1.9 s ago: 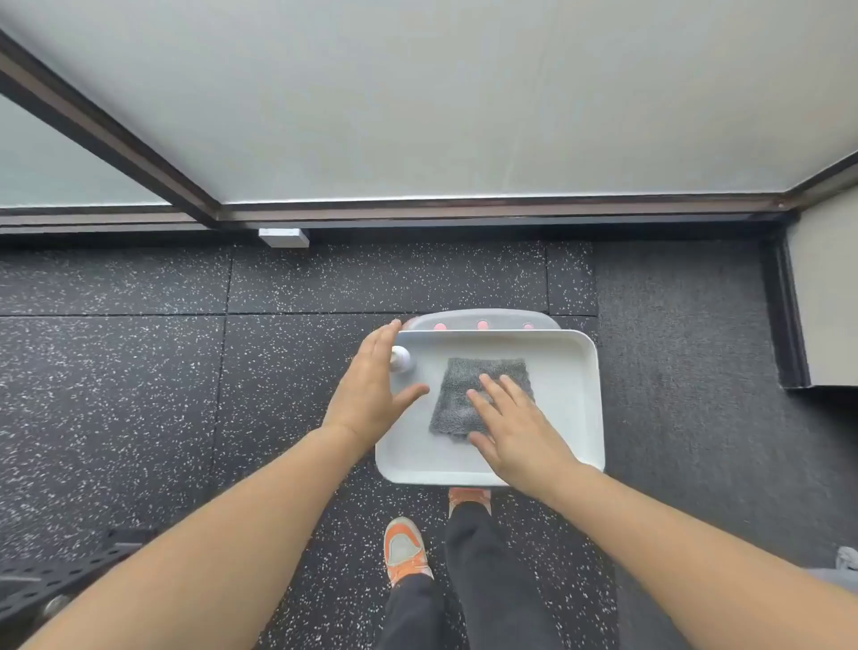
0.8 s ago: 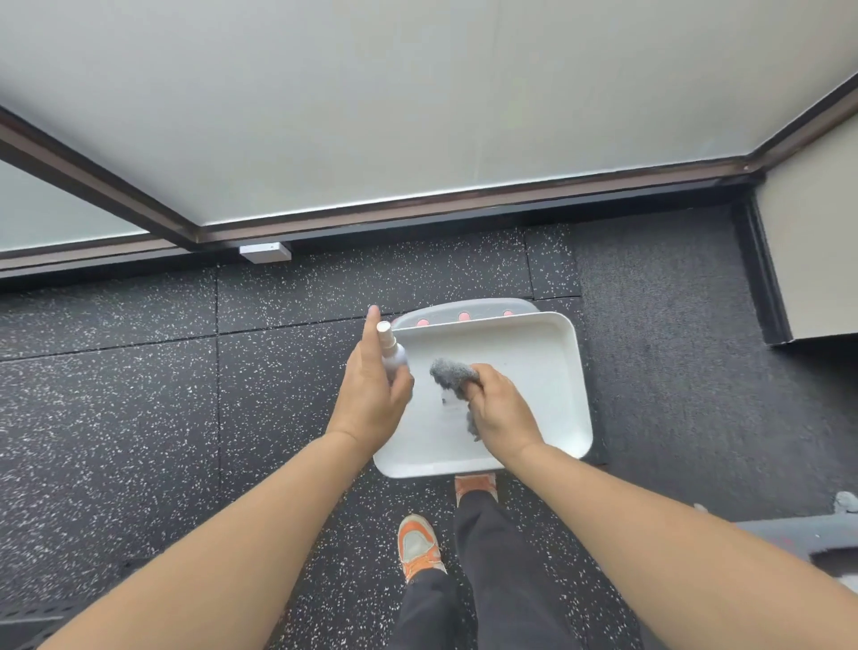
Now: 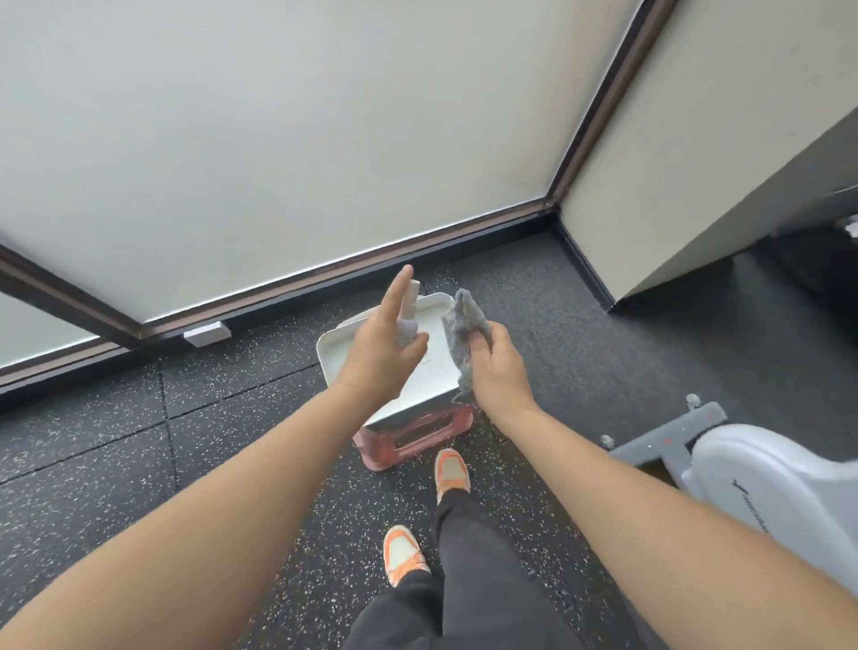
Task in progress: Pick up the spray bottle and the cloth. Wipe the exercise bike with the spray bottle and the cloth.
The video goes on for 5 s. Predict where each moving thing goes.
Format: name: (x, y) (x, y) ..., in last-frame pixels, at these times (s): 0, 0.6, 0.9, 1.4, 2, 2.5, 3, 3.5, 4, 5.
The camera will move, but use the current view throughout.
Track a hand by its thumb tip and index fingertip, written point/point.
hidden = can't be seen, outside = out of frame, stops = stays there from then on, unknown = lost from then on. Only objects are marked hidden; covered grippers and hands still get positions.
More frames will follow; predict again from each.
small white spray bottle: (408, 322) (719, 400) outside outside outside outside outside outside outside outside
gray cleaning cloth: (464, 335) (779, 439) outside outside outside outside outside outside outside hidden
left hand: (417, 336)/(410, 267) (719, 418)/(764, 340) outside outside outside outside outside outside outside outside
right hand: (476, 326)/(467, 332) (803, 437)/(766, 435) outside outside outside outside outside outside outside outside

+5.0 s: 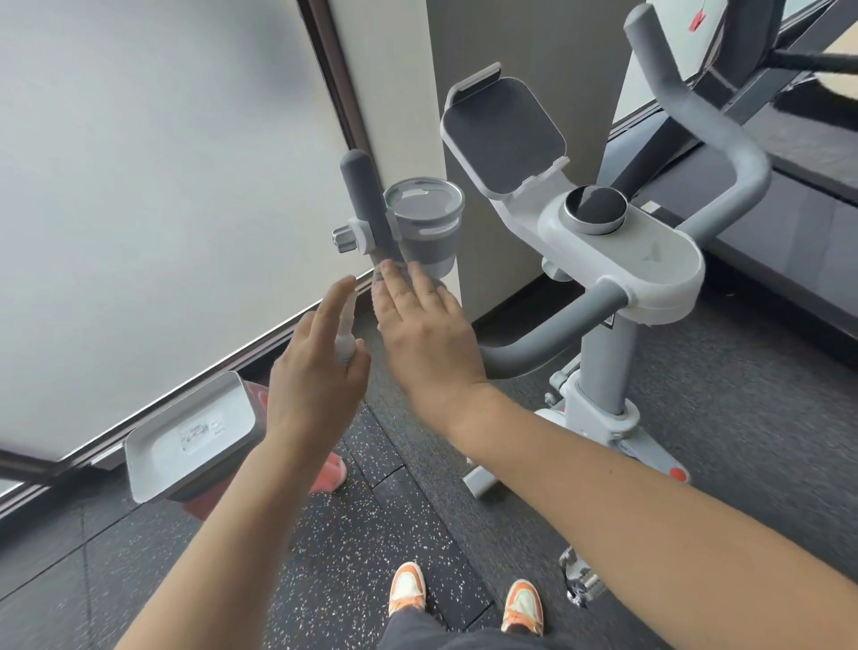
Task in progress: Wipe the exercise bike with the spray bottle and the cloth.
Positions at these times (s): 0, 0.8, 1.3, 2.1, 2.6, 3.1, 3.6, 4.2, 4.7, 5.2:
small white spray bottle: (346, 340) (349, 350) (385, 343) (372, 359) (355, 329) (431, 309) (645, 302) (731, 221) (696, 208) (735, 172)
gray cleaning cloth: hidden (378, 285) (513, 343) (517, 350) (504, 349) (507, 360) (613, 331) (746, 306) (751, 285) (768, 284)
left hand: (361, 347)/(350, 278) (364, 355)/(352, 286) (398, 351)/(392, 283) (387, 363)/(379, 296) (373, 338)/(363, 268) (447, 320)/(442, 239) (651, 312)/(675, 222) (724, 232)/(774, 148) (684, 215)/(729, 152) (719, 179)/(771, 112)
right hand: (394, 321)/(389, 282) (396, 318)/(394, 266) (533, 357)/(528, 318) (444, 365)/(449, 315) (396, 311)/(413, 254) (509, 369)/(517, 330) (642, 332)/(607, 305) (761, 280)/(737, 264) (775, 253)/(755, 232) (791, 251)/(772, 231)

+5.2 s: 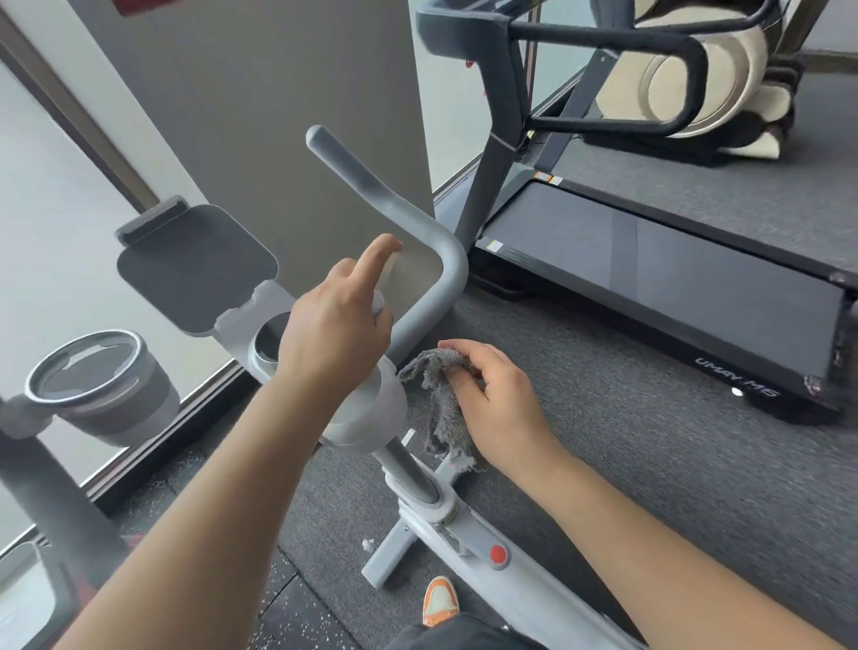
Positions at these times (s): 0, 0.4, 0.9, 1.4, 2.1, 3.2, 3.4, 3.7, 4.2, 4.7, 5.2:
small white spray bottle: (379, 299) (384, 285) (332, 277) (327, 289) (341, 262) (352, 258) (352, 256) (353, 241) (338, 248) (354, 266) (361, 369)
gray cleaning cloth: (442, 399) (440, 383) (362, 327) (423, 269) (397, 322) (416, 301) (439, 275) (398, 313) (411, 272) (414, 261) (428, 310)
left hand: (371, 306)/(389, 243) (374, 290)/(394, 229) (333, 291)/(337, 216) (324, 299)/(335, 228) (342, 270)/(351, 199) (356, 266)/(368, 199) (357, 264)/(366, 198) (357, 249)/(365, 181) (343, 256)/(352, 187) (361, 272)/(368, 203) (374, 373)/(375, 294)
right hand: (453, 363)/(438, 344) (453, 351)/(438, 330) (364, 343)/(351, 323) (435, 256)/(435, 247) (402, 294)/(468, 279) (425, 259)/(425, 233) (387, 315)/(409, 269) (410, 283)/(418, 240) (395, 212)/(392, 167) (428, 250)/(447, 204) (405, 348)/(380, 316)

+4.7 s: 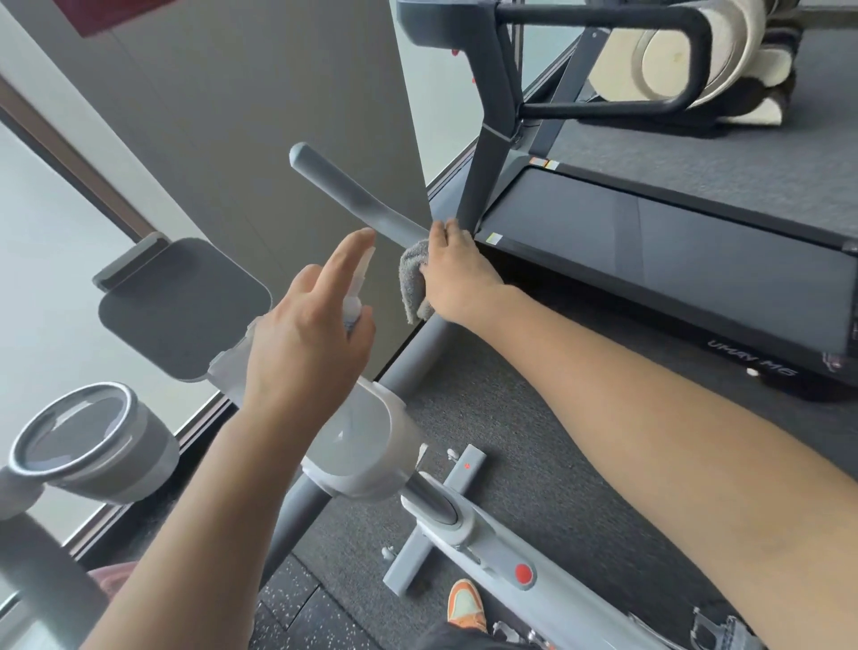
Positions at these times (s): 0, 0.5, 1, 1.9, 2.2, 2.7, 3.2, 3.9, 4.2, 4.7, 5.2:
small white spray bottle: (353, 304) (369, 426) (381, 594) outside outside outside outside outside outside outside outside
gray cleaning cloth: (416, 280) (436, 337) (444, 465) outside outside outside outside outside outside outside outside
left hand: (361, 309)/(363, 235) (383, 426)/(379, 342) (398, 587)/(396, 511) outside outside outside outside outside outside outside outside
right hand: (430, 267)/(447, 216) (414, 381)/(384, 347) (467, 507)/(458, 456) outside outside outside outside outside outside outside outside

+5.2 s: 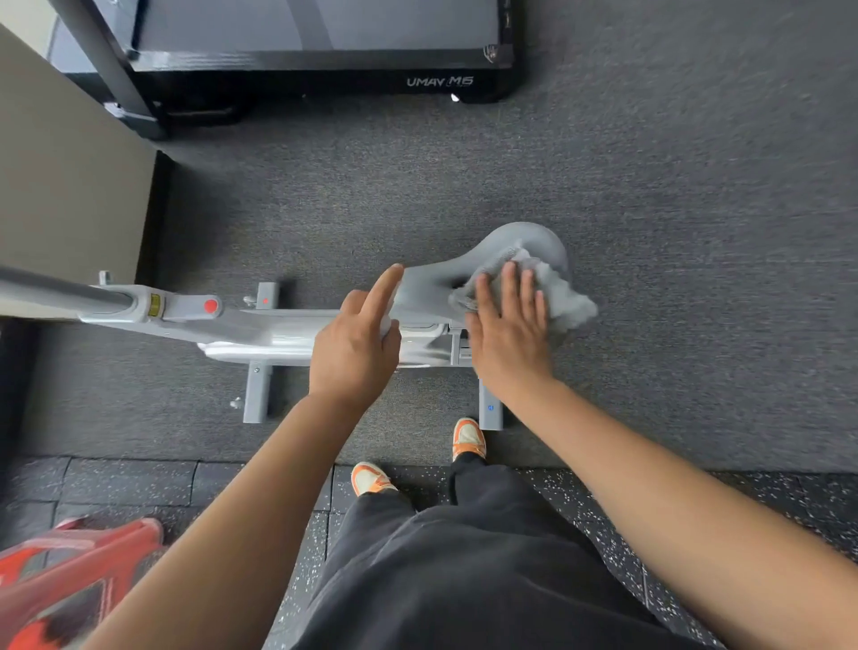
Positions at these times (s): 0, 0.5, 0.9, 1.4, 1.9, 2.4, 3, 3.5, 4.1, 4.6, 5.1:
small white spray bottle: (386, 323) (396, 318) (395, 312) (367, 332) (381, 334) (380, 329) (400, 334) (407, 335) (380, 341) (400, 329) (402, 334)
gray cleaning cloth: (530, 287) (517, 240) (484, 257) (455, 260) (478, 261) (473, 277) (489, 315) (551, 258) (459, 262) (536, 284) (521, 276)
left hand: (392, 327)/(398, 267) (400, 319)/(409, 260) (397, 311)/(409, 249) (371, 334)/(373, 270) (400, 329)/(385, 270) (398, 328)/(388, 266) (420, 332)/(412, 273) (427, 334)/(419, 275) (399, 339)/(385, 279) (420, 330)/(409, 269) (421, 334)/(412, 274)
right hand: (471, 315)/(484, 276) (514, 262)/(526, 227) (413, 278)/(411, 263) (396, 290)/(397, 282) (437, 305)/(438, 272) (480, 346)/(464, 307) (506, 380)/(481, 343) (526, 294)/(538, 259) (406, 311)/(412, 269) (505, 340)/(520, 292) (470, 320)/(482, 290)

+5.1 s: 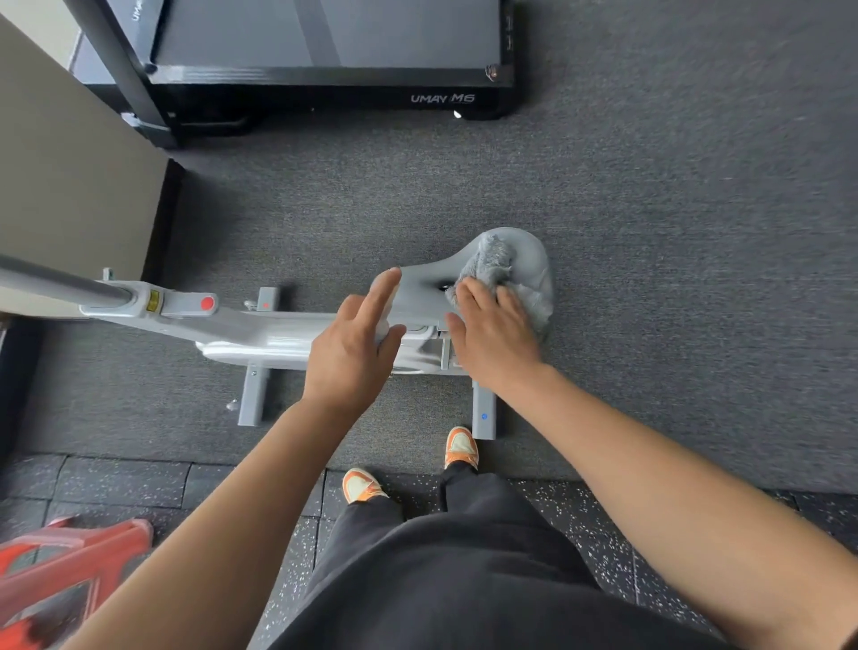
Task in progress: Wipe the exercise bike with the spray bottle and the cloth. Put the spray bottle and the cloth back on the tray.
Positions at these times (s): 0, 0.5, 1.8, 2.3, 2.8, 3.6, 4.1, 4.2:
small white spray bottle: (382, 328) (380, 335) (378, 321) (401, 321) (315, 360) outside outside outside
gray cleaning cloth: (501, 277) (499, 277) (429, 288) (504, 283) (468, 298) (155, 486) outside outside
left hand: (401, 330)/(393, 270) (400, 335)/(390, 277) (396, 323)/(387, 265) (418, 323)/(413, 264) (336, 356)/(313, 298) (25, 647)/outside outside outside
right hand: (451, 318)/(465, 291) (453, 316)/(461, 283) (416, 347)/(401, 302) (482, 343)/(482, 298) (461, 350)/(437, 307) (192, 483)/(150, 462) outside outside

